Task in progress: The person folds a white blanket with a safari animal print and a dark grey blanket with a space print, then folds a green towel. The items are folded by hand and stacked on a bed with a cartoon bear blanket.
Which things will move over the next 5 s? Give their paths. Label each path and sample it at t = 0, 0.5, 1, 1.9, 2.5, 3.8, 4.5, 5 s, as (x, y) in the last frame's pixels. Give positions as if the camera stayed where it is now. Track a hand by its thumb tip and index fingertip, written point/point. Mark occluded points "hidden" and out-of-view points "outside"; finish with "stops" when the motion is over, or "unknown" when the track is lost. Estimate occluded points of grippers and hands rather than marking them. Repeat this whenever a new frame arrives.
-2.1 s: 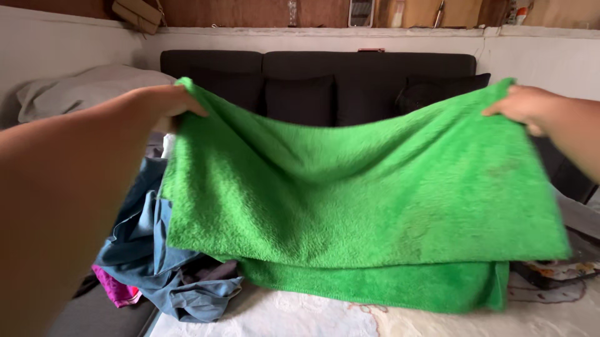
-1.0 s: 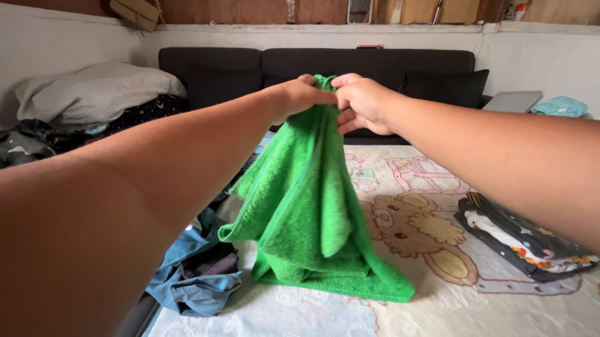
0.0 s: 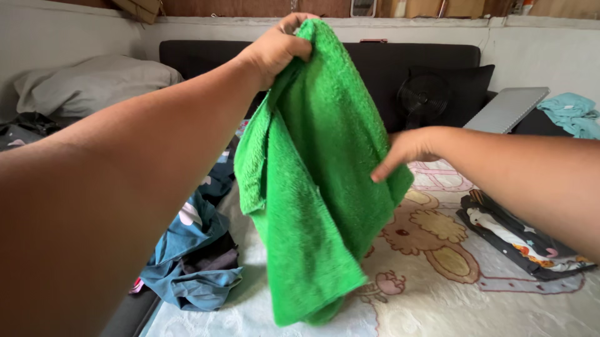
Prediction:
green towel: (317, 173) (317, 151) (349, 133) (336, 138) (352, 181) (340, 243) (340, 216) (336, 223)
left hand: (308, 52)/(319, 22) (255, 48)/(256, 33) (242, 82)/(241, 88) (259, 83)/(248, 71) (257, 96)/(260, 99) (258, 234)/(259, 233) (269, 196)/(266, 199) (268, 215)/(267, 218)
right hand: (379, 181)/(361, 162) (408, 116)/(422, 108) (423, 57)/(431, 42) (417, 94)/(415, 88) (418, 95)/(428, 96) (425, 223)/(414, 222) (412, 195)/(418, 191) (401, 217)/(402, 212)

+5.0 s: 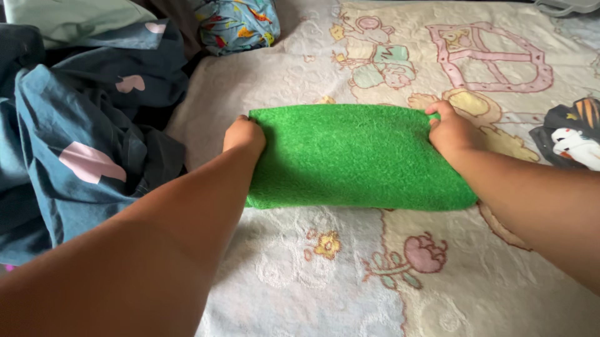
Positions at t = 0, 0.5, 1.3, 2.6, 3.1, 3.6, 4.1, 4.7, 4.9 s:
green towel: (352, 157) (356, 161) (385, 177) (516, 148) outside stops
blue cloth with pink hearts: (98, 140) (98, 140) (98, 140) (98, 140) (89, 130) (102, 118) (246, 91) (325, 95) (332, 133)
left hand: (250, 119)/(249, 121) (254, 120)/(247, 142) (278, 141)/(275, 144) (294, 130)/(297, 118) (134, 120)/(111, 107) (225, 64)/(224, 68) (429, 64)/(433, 61) (252, 119)/(244, 110) (304, 101)/(290, 102)
right hand: (432, 121)/(433, 114) (433, 121)/(429, 138) (447, 152)/(432, 157) (531, 145)/(597, 121) (398, 107)/(408, 49) (321, 82)/(318, 88) (349, 82)/(330, 92) (463, 69)/(453, 72) (420, 126)/(419, 92)

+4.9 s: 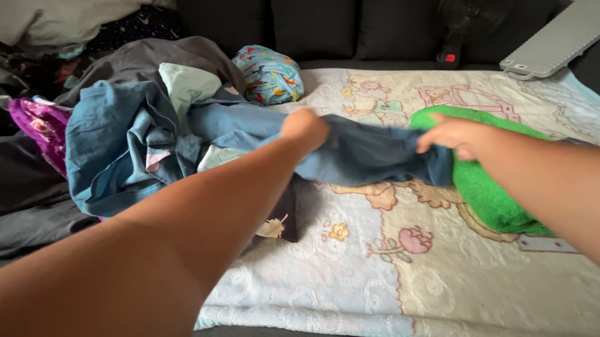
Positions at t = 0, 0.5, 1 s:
blue cloth with pink hearts: (347, 148) (381, 154) (368, 211)
left hand: (325, 128)/(314, 130) (347, 100)/(337, 100) (302, 158)/(299, 164)
right hand: (419, 149)/(418, 124) (388, 137)/(378, 132) (375, 179)/(361, 178)

